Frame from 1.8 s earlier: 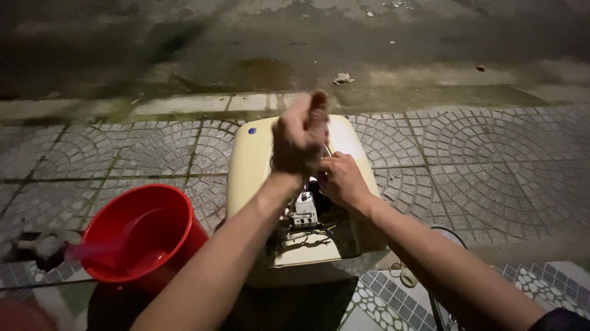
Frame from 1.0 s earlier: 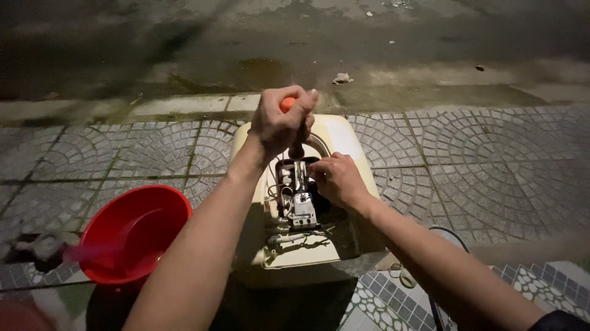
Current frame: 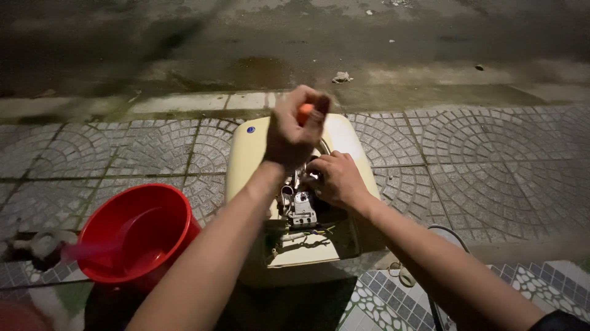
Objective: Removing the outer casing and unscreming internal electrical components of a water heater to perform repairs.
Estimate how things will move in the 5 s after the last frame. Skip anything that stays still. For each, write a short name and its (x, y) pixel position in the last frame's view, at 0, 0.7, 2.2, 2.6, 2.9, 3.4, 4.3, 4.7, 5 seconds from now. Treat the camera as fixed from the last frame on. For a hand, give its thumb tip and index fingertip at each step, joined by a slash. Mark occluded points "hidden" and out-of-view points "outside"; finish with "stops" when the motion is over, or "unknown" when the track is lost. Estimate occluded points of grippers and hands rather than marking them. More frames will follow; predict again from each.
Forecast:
orange-capped screwdriver: (304, 124) (243, 82) (277, 159) (276, 156) (274, 156) (258, 155) (247, 155) stops
crumpled dirty rag: hidden hidden hidden hidden (474, 321) hidden hidden hidden (487, 303)
left hand: (326, 98)/(325, 108) (263, 59)/(255, 62) (278, 170)/(280, 165) (278, 170)/(280, 163) (273, 170)/(277, 162) (266, 165)/(265, 160) (263, 165)/(255, 158) stops
right hand: (313, 184)/(311, 173) (298, 184)/(305, 161) (298, 185)/(308, 164) (305, 176)/(310, 157) (414, 152)/(409, 149) (442, 291)/(445, 282) (444, 309)/(445, 303) (445, 305)/(446, 298) (465, 308)/(467, 288)

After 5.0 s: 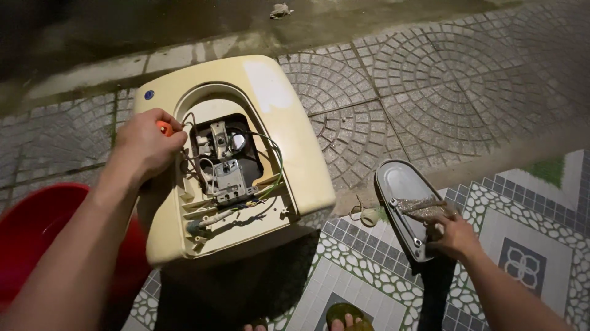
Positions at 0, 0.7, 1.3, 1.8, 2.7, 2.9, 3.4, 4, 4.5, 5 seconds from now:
orange-capped screwdriver: (164, 129) (161, 126) (162, 127) (178, 122) (172, 123) (174, 124) (188, 129) (184, 128) stops
crumpled dirty rag: (446, 235) (433, 171) (411, 193) stops
left hand: (187, 136)/(179, 129) (179, 132)/(178, 132) (181, 134)/(177, 130) (189, 131)/(188, 127) (186, 131)/(184, 128) (187, 130)/(184, 127) (198, 137)/(195, 129) (196, 141)/(194, 137) stops
right hand: (427, 244)/(428, 225) (465, 183)/(467, 180) (439, 240)/(441, 242) (438, 230)/(440, 234) (438, 246)/(443, 242) (434, 227)/(442, 231) (301, 78)/(308, 60) (214, 222)/(207, 205) (218, 228)/(212, 220) (222, 223)/(214, 219)

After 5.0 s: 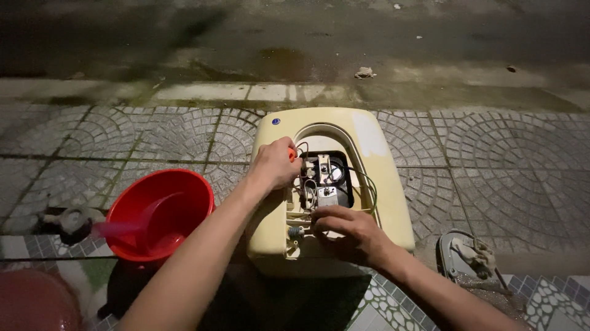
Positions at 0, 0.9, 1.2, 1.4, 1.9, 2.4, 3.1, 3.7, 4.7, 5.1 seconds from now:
right hand: (317, 238)/(312, 233) (314, 245)/(309, 240) (316, 255)/(315, 243) (325, 255)/(324, 247) (316, 243)/(311, 241) (312, 240)/(314, 243) (311, 241)/(314, 241) (312, 244)/(309, 242) stops

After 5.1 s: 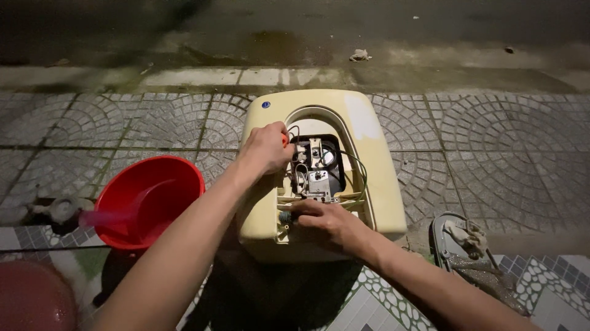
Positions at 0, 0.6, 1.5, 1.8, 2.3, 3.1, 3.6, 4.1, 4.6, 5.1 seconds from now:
orange-capped screwdriver: (284, 140) (283, 141) (275, 144) (284, 146) (291, 151) (293, 155) (294, 156) (305, 152) (325, 154) (332, 158)
left hand: (291, 149)/(288, 146) (291, 150)/(287, 145) (310, 120)/(298, 121) (318, 127)/(308, 128) (324, 132)/(314, 134) (325, 136)/(315, 139) (327, 139)/(316, 139) (337, 136)/(327, 136) (374, 139)/(361, 133) (371, 156)/(377, 125)
right hand: (300, 230)/(301, 227) (309, 224)/(292, 215) (297, 227)/(304, 229) (299, 230)/(296, 230) (300, 233)/(299, 233) (298, 227)/(300, 230) (298, 228)/(302, 228) (301, 230)/(303, 231) (302, 229)/(297, 226) (303, 225)/(291, 210)

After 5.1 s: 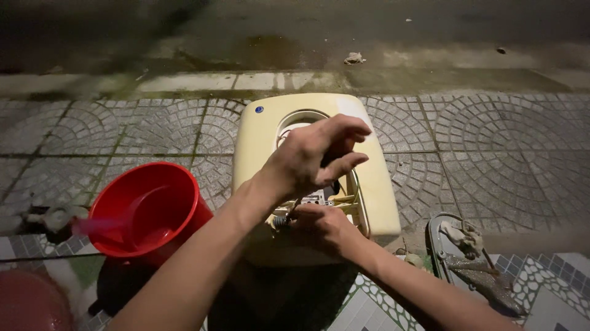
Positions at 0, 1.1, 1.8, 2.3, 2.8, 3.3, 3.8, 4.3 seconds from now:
orange-capped screwdriver: (327, 161) (315, 156) (312, 151) (314, 148) (309, 145) (302, 143) (297, 143) (305, 141)
left hand: (366, 159)/(371, 128) (346, 148)/(359, 123) (340, 133)/(342, 117) (341, 141)/(347, 110) (337, 131)/(339, 114) (323, 129)/(326, 122) (314, 126)/(324, 114) (328, 134)/(328, 119)
right hand: (301, 228)/(288, 213) (301, 235)/(295, 231) (295, 235)/(295, 232) (296, 236)/(297, 234) (294, 235)/(293, 230) stops

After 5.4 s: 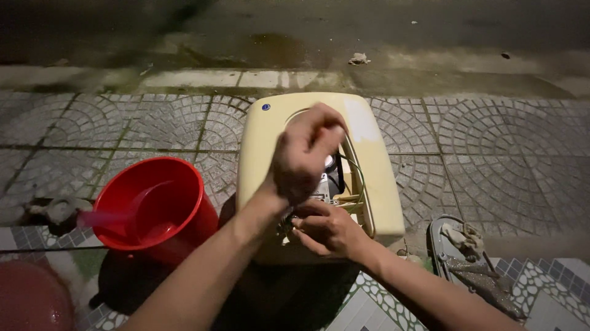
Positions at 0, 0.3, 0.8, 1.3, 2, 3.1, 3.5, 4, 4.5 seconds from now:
orange-capped screwdriver: (313, 147) (297, 155) (292, 148) (321, 160) (333, 148) (334, 145) (346, 157) (335, 152) (332, 132)
left hand: (338, 125)/(341, 132) (315, 106)/(320, 128) (307, 110)/(310, 121) (353, 119)/(347, 144) (362, 148)/(350, 131) (361, 139)/(353, 135) (372, 154)/(364, 146) (355, 146)/(357, 141) (360, 123)/(358, 124)
right hand: (295, 234)/(296, 228) (296, 236)/(297, 231) (297, 236)/(298, 231) (303, 236)/(299, 229) (302, 228)/(303, 227) (302, 229)/(310, 207) (303, 221)/(316, 212) (303, 226)/(310, 216) (303, 226)/(309, 218)

